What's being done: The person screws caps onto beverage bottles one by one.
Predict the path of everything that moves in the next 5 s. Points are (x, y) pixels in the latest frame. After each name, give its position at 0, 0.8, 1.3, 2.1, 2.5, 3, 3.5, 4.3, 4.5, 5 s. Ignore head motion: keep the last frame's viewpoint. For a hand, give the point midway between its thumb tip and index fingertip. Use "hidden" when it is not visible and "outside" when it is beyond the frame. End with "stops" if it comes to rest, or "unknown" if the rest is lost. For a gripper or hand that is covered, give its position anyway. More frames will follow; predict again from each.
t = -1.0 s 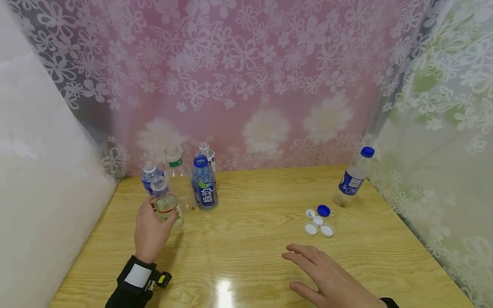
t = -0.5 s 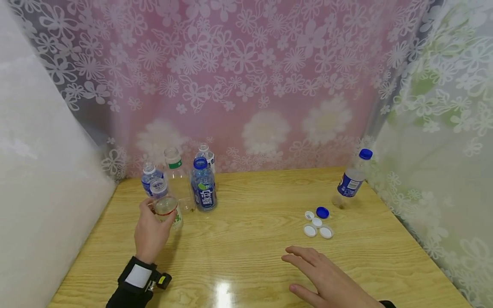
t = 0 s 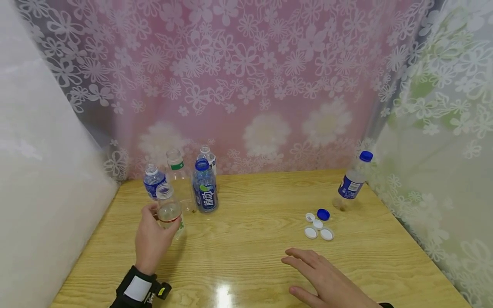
clear bottle with cream label and red stripe: (170, 213) (192, 224) (206, 232) (218, 242) (222, 244) (225, 246) (228, 250) (231, 256) stops
left hand: (171, 211) (195, 219) (213, 229) (226, 240) (230, 245) (232, 247) (235, 252) (238, 256) stops
right hand: (286, 271) (287, 270) (287, 270) (297, 263) (304, 255) (312, 244) (310, 238) stops

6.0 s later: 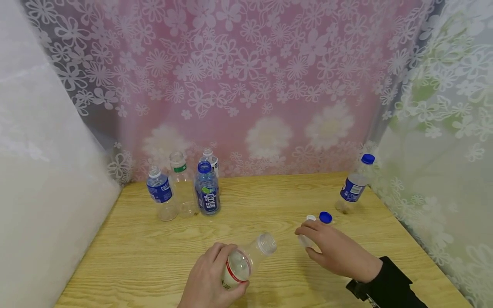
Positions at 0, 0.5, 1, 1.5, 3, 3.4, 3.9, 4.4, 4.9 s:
clear bottle with cream label and red stripe: (241, 264) (245, 269) (249, 272) (251, 275) (254, 277) (253, 278) (252, 281) (254, 284) (254, 284)
wide white bottle cap: (304, 240) (300, 240) (297, 242) (293, 245) (288, 257) (287, 261) (288, 266) (292, 272) (292, 270)
left hand: (247, 265) (253, 270) (254, 275) (256, 275) (260, 277) (259, 279) (259, 281) stops
right hand: (303, 243) (298, 241) (295, 244) (291, 244) (286, 258) (285, 263) (288, 268) (291, 277) (291, 267)

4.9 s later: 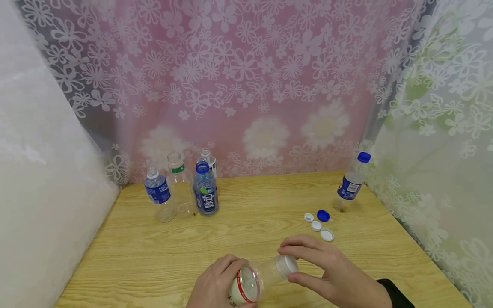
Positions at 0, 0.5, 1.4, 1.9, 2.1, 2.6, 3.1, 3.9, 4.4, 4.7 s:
wide white bottle cap: (289, 266) (290, 267) (295, 273) (295, 277) (295, 279) (295, 277) (294, 275) (294, 278) (294, 278) (294, 273)
right hand: (288, 264) (288, 266) (290, 265) (288, 274) (288, 278) (290, 277) (292, 272) (293, 278) (292, 278) (293, 273)

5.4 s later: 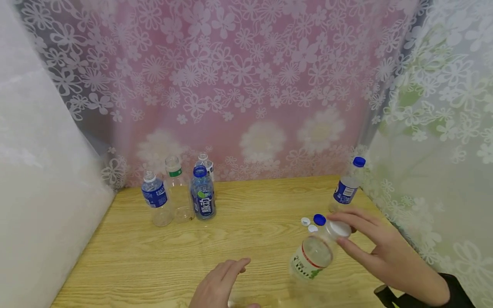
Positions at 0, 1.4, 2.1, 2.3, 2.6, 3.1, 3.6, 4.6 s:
clear bottle with cream label and red stripe: (315, 253) (367, 205) stops
wide white bottle cap: (339, 228) (383, 178) stops
left hand: (260, 279) (252, 281) stops
right hand: (336, 230) (380, 177) (380, 181) (381, 182) (385, 181) (365, 191) (333, 216) (295, 260)

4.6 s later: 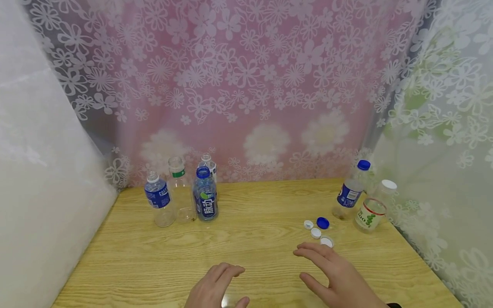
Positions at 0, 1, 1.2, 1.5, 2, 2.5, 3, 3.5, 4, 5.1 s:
blue-tinted wide-mouth bottle: (205, 196) (205, 196) (205, 196) (205, 196) (205, 196) (208, 193) (210, 194) (210, 195) (214, 195) (217, 199)
left hand: (252, 282) (217, 224) (209, 213) (207, 206) (206, 198) (209, 198) (211, 200) (211, 194) (212, 193) (220, 199)
right hand: (299, 263) (296, 272) (298, 272) (300, 273) (301, 275) (301, 277) (301, 278) (302, 277) (303, 277) (306, 277)

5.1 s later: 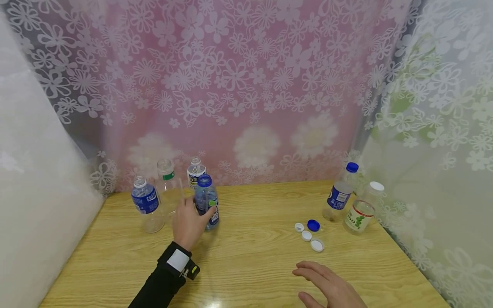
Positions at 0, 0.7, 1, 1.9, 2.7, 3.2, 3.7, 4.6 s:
blue-tinted wide-mouth bottle: (206, 203) (209, 206) (207, 208) (208, 223) (216, 242) (221, 254) (222, 259) (220, 261)
left hand: (210, 202) (212, 203) (210, 205) (211, 222) (221, 242) (227, 255) (228, 261) (227, 263)
right hand: (296, 281) (298, 275) (299, 269) (303, 250) (302, 242) (307, 234) (311, 230) (311, 226)

